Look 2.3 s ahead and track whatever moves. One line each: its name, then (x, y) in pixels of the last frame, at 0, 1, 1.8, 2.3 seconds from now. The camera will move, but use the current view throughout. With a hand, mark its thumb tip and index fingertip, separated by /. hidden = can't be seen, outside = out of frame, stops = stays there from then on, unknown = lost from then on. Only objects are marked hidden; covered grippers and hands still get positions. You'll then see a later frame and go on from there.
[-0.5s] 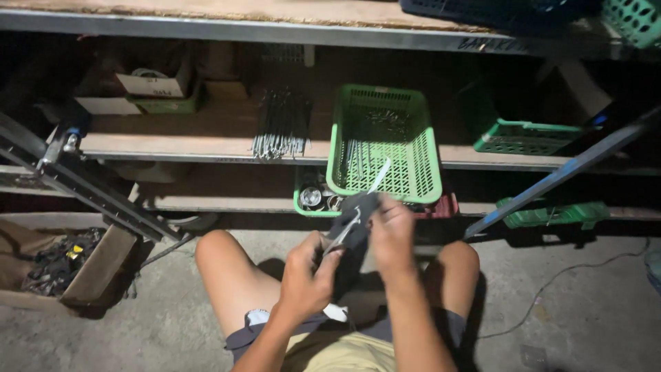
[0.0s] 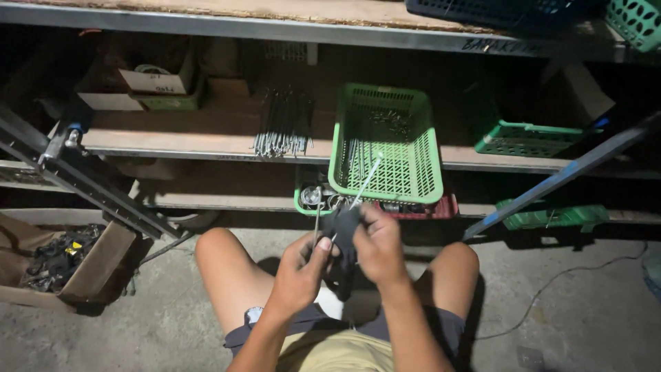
dark cloth rag: (344, 243) (368, 240) (355, 257) (358, 254)
thin metal spokes: (354, 203) (342, 135) (333, 172) (316, 167)
left hand: (327, 240)/(334, 256) (336, 155)/(334, 165) (343, 191)/(352, 167) (344, 201)/(355, 209)
right hand: (348, 223)/(340, 220) (405, 197)/(393, 197) (372, 221)/(366, 233) (376, 216)/(362, 228)

